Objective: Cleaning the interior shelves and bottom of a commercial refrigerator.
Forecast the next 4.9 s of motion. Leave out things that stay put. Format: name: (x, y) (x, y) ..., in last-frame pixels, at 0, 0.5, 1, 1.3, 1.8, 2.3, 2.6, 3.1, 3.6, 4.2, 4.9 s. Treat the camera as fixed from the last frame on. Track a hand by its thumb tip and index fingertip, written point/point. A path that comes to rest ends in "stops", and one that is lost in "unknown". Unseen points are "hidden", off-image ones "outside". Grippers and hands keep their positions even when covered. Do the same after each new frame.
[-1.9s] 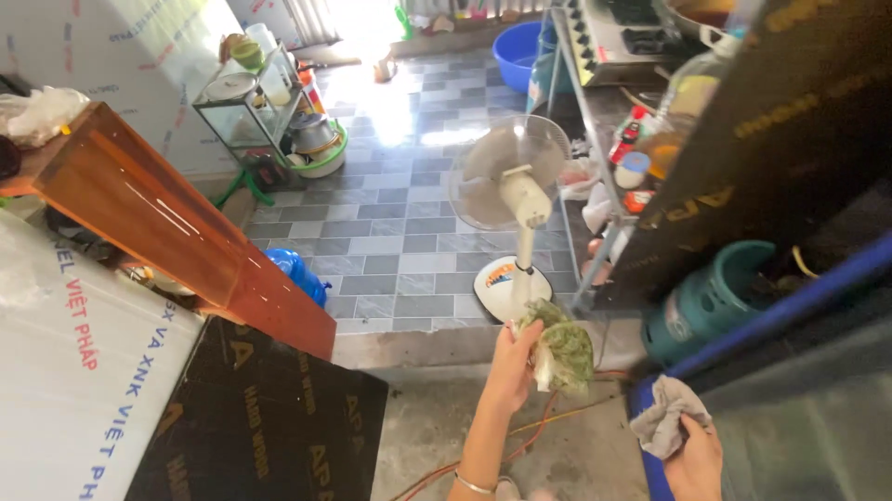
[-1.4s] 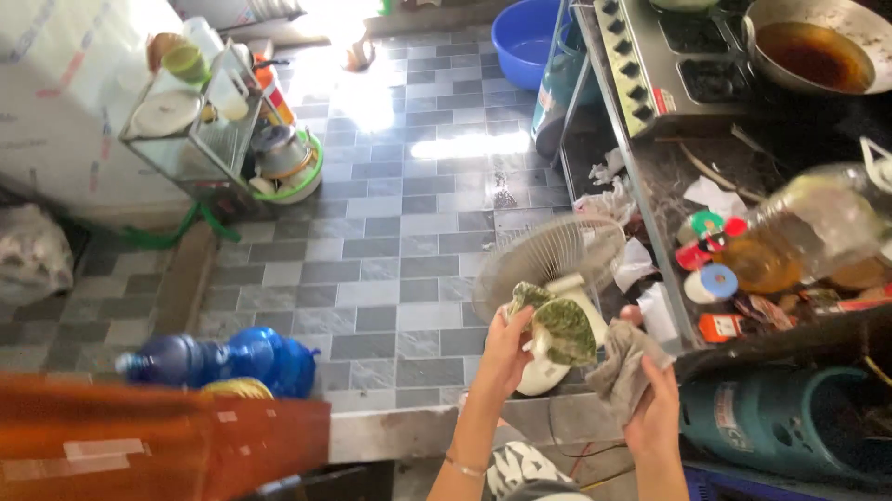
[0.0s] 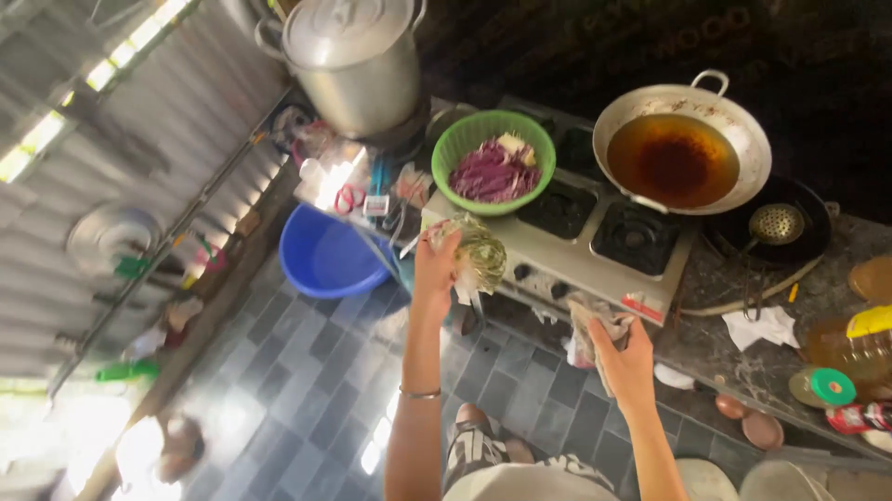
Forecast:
gray cleaning cloth: (594, 331) (609, 282) (629, 315) (749, 423) outside outside hidden hidden hidden hidden outside
small clear bag of herbs: (474, 257) (488, 216) (505, 252) (595, 275) outside outside outside hidden hidden outside outside
green colander of shredded purple cabbage: (493, 161) (493, 161) (549, 279) (639, 326) outside outside hidden hidden hidden outside outside
left hand: (458, 233)/(449, 224) (484, 226)/(449, 217) (482, 279)/(480, 261) (553, 307)/(562, 273) outside outside outside unknown
right hand: (598, 322)/(607, 323) (604, 265)/(608, 269) (606, 313)/(616, 301) (708, 404)/(724, 398) outside outside unknown

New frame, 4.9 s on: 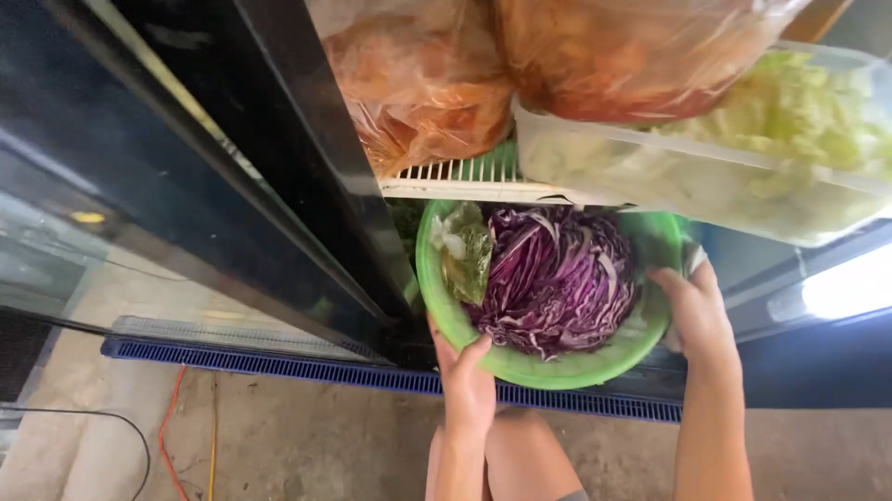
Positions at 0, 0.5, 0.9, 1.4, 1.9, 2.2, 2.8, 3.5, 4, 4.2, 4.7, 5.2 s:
gray cleaning cloth: (693, 260) (611, 227) (677, 267) (816, 351) outside (750, 252) (766, 377) (753, 353) (682, 361) (672, 348) (617, 316) (571, 289)
green colander of shredded purple cabbage: (549, 274) (489, 234) (456, 231) (520, 248) stops
clear bag with lime-green panel: hidden (633, 288) (633, 288) (633, 288) (633, 288) (633, 288) (633, 288) (633, 288) (630, 291) (604, 335) outside (449, 463)
left hand: (485, 342)/(438, 287) (504, 341)/(448, 297) (541, 305)/(498, 258) (654, 337)/(632, 286) (746, 403)/(741, 353) (640, 382)/(633, 333) (518, 358)/(517, 323) (650, 338)/(599, 292) (616, 291)/(577, 265) (554, 343)/(550, 327) outside/(379, 485) (467, 439)/(456, 435)
right hand: (654, 274)/(659, 248) (577, 229)/(603, 206) (539, 187)/(557, 169) (797, 352)/(829, 315) outside (741, 267)/(780, 241) (754, 386)/(778, 362) (719, 364)/(711, 342) (651, 364)/(647, 352) (648, 362)/(644, 349) (595, 326)/(586, 309) (583, 290)/(568, 281)

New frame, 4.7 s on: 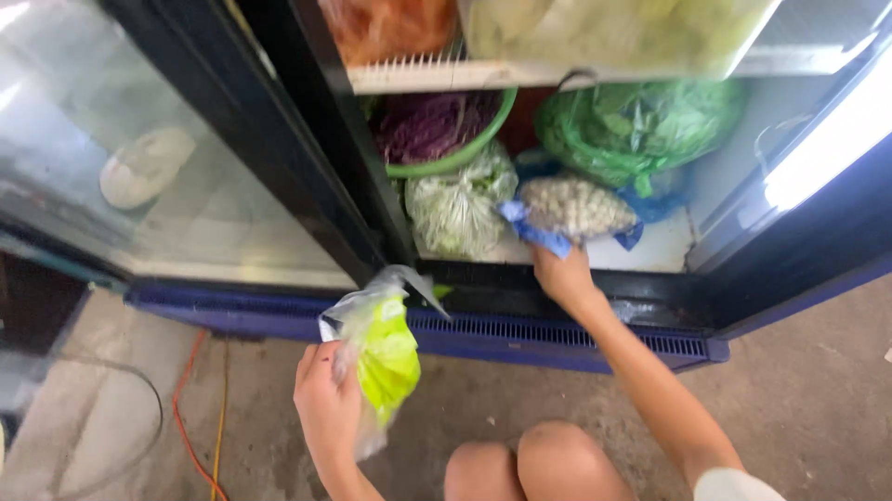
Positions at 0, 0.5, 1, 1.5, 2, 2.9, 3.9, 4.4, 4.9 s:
gray cleaning cloth: (557, 236) (523, 224) (521, 241) (483, 242) (452, 260) (459, 262) (416, 289) (675, 312) (663, 186)
clear bag with lime-green panel: (376, 355) (425, 380) (440, 392) stops
blue-edged bag of small white balls: (574, 210) (574, 210) (574, 210) (574, 210) (574, 210) (574, 210) (574, 210) (600, 232) (433, 326)
large green bag of leafy vegetables: (638, 128) (638, 128) (638, 128) (638, 128) (638, 128) (638, 128) (638, 128) (638, 128) (652, 193)
left hand: (355, 359)/(349, 343) (445, 369)/(438, 371) (482, 208)/(480, 198) (476, 214)/(475, 205) (416, 204)/(419, 192) (443, 225)/(440, 209) (504, 233)/(498, 219) (540, 243)/(550, 222) (375, 278)/(383, 262)
right hand: (539, 245)/(530, 231) (533, 224)/(521, 218) (534, 252)/(516, 247) (513, 254)/(498, 235) (456, 268)/(449, 257) (436, 272)/(434, 259) (461, 316)/(461, 311) (695, 314)/(702, 309) (571, 221)/(587, 155)

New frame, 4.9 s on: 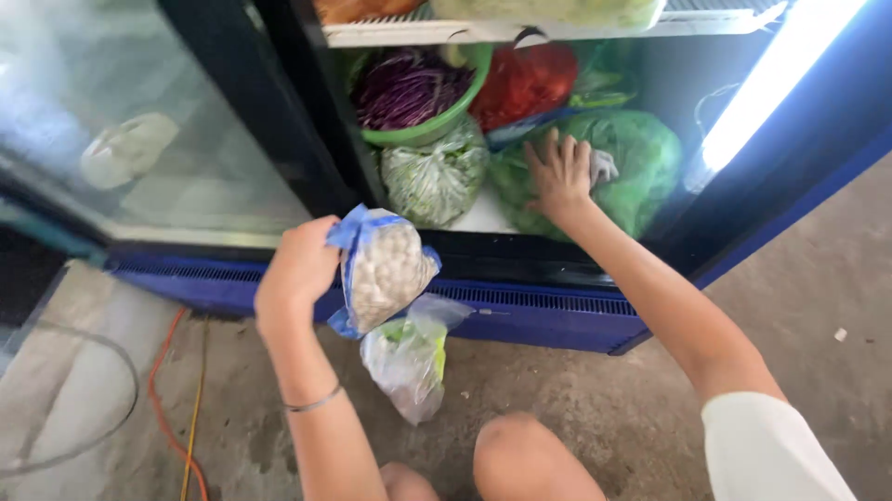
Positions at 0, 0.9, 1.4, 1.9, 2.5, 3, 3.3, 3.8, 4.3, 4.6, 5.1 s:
gray cleaning cloth: (601, 167) (516, 217) (499, 225) (604, 222) (572, 223) (581, 201) (590, 201) (539, 208) (483, 228) (585, 212) (481, 227)
blue-edged bag of small white balls: (383, 269) (317, 364) stops
large green bag of leafy vegetables: (592, 174) (478, 371) stops
left hand: (336, 236)/(344, 222) (362, 255)/(368, 276) (439, 227)/(435, 228) (489, 236)/(482, 233) (545, 239)/(541, 225) (521, 227)/(516, 216) (516, 229)/(511, 219) (503, 226)/(496, 217) (478, 219)/(471, 215) (471, 216)/(466, 214) (469, 216)/(466, 214)
right hand: (523, 201)/(535, 139) (510, 219)/(508, 215) (482, 227)/(483, 215) (594, 233)/(592, 232) (579, 240)/(570, 227) (580, 219)/(579, 201) (585, 211)/(581, 200) (560, 219)/(544, 206) (496, 237)/(483, 232) (591, 229)/(578, 225) (497, 242)/(489, 236)

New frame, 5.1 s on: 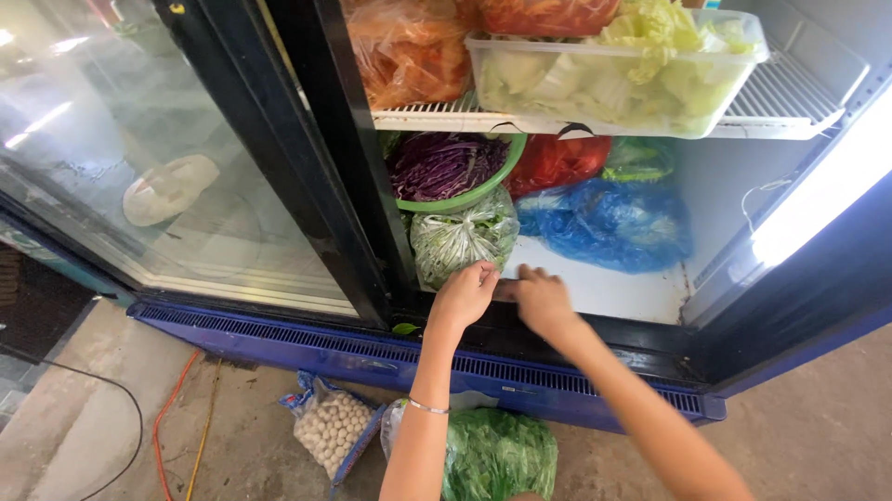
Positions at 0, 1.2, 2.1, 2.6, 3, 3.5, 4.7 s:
gray cleaning cloth: (507, 289) (624, 305) (600, 297) (548, 298) (548, 298) (548, 298) (468, 274)
green colander of shredded purple cabbage: (450, 167) (450, 167) (450, 167) (446, 170) (539, 191) (537, 150) (537, 150)
knotted clear bag of greens: (464, 238) (464, 238) (462, 251) (459, 245) (443, 243) (462, 234) (398, 424)
left hand: (495, 274)/(492, 271) (488, 268)/(486, 264) (486, 271)/(444, 243) (483, 275)/(455, 238) (477, 259)/(450, 244) (461, 261)/(454, 250) (397, 387)/(390, 384)
right hand: (523, 300)/(515, 293) (639, 312)/(617, 305) (621, 314)/(604, 293) (481, 161)/(530, 145) (608, 199)/(603, 197) (558, 213)/(571, 198) (499, 271)/(482, 260)

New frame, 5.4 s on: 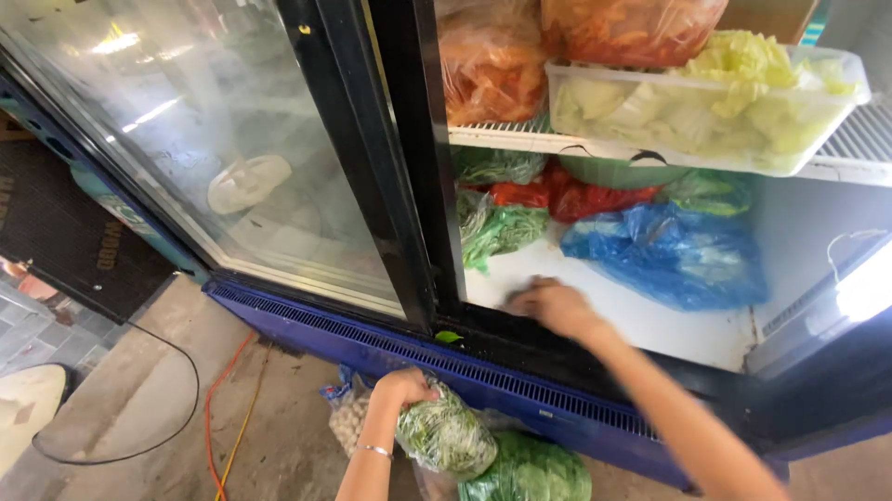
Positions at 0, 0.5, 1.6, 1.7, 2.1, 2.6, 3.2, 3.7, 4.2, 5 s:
gray cleaning cloth: (520, 301) (520, 300) (575, 226) (574, 227) (574, 250) (602, 271) (598, 296) (562, 290) (548, 288) (527, 286)
knotted clear bag of greens: (445, 433) (448, 430) (407, 422) stops
left hand: (440, 397)/(423, 398) (439, 401)/(421, 397) (554, 324)/(538, 303) (549, 320)/(540, 300) (559, 324)/(538, 300) (560, 324)/(538, 298) (561, 319)/(533, 291) (555, 312)/(533, 292) (559, 308)/(535, 292) (526, 296)/(509, 269)
right hand: (541, 306)/(523, 302) (529, 310)/(517, 303) (578, 241)/(574, 241) (577, 242)/(573, 243) (574, 265)/(570, 265) (589, 283)/(586, 281) (593, 301)/(585, 295) (553, 310)/(548, 299) (746, 313)/(743, 314) (521, 313)/(517, 302)

